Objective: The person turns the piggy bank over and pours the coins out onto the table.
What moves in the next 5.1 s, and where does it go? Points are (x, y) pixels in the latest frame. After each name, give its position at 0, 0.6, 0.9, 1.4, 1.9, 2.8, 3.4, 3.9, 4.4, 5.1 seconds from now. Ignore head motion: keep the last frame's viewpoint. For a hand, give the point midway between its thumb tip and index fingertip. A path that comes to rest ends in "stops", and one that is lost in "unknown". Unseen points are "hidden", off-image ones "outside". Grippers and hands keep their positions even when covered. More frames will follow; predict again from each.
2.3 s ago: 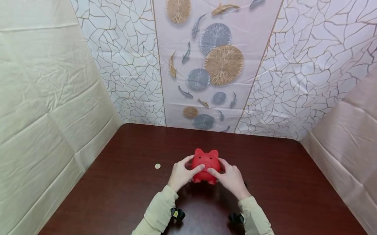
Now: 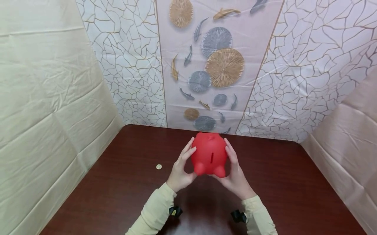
red piggy bank: (209, 154) (206, 160) (204, 168) (206, 163) (207, 158) (210, 149) (208, 159) (207, 158) (206, 163) (209, 152)
right hand: (221, 159) (216, 159) (215, 164) (216, 161) (214, 159) (217, 155) (216, 162) (213, 162) (213, 163) (217, 157)

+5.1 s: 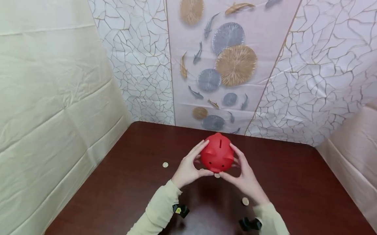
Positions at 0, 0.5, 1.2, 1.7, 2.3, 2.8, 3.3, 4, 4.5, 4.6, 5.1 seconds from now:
red piggy bank: (217, 153) (213, 159) (216, 154) (215, 167) (214, 176) (216, 158) (220, 149) (220, 152) (217, 158) (216, 161) (215, 170)

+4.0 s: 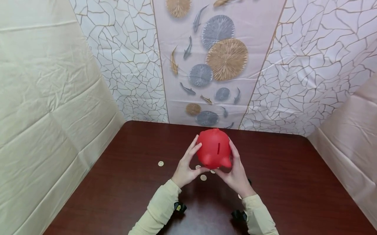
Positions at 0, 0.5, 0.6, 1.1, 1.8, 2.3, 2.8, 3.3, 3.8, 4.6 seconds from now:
red piggy bank: (214, 149) (211, 155) (211, 158) (210, 166) (211, 155) (211, 152) (213, 153) (212, 162) (214, 172) (212, 158)

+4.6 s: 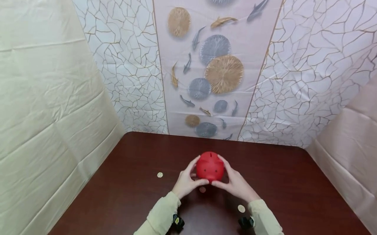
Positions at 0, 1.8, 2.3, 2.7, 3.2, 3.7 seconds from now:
red piggy bank: (210, 167) (209, 167) (210, 168) (209, 165) (220, 159) (237, 159)
right hand: (218, 167) (218, 168) (219, 171) (220, 170) (230, 167) (246, 164)

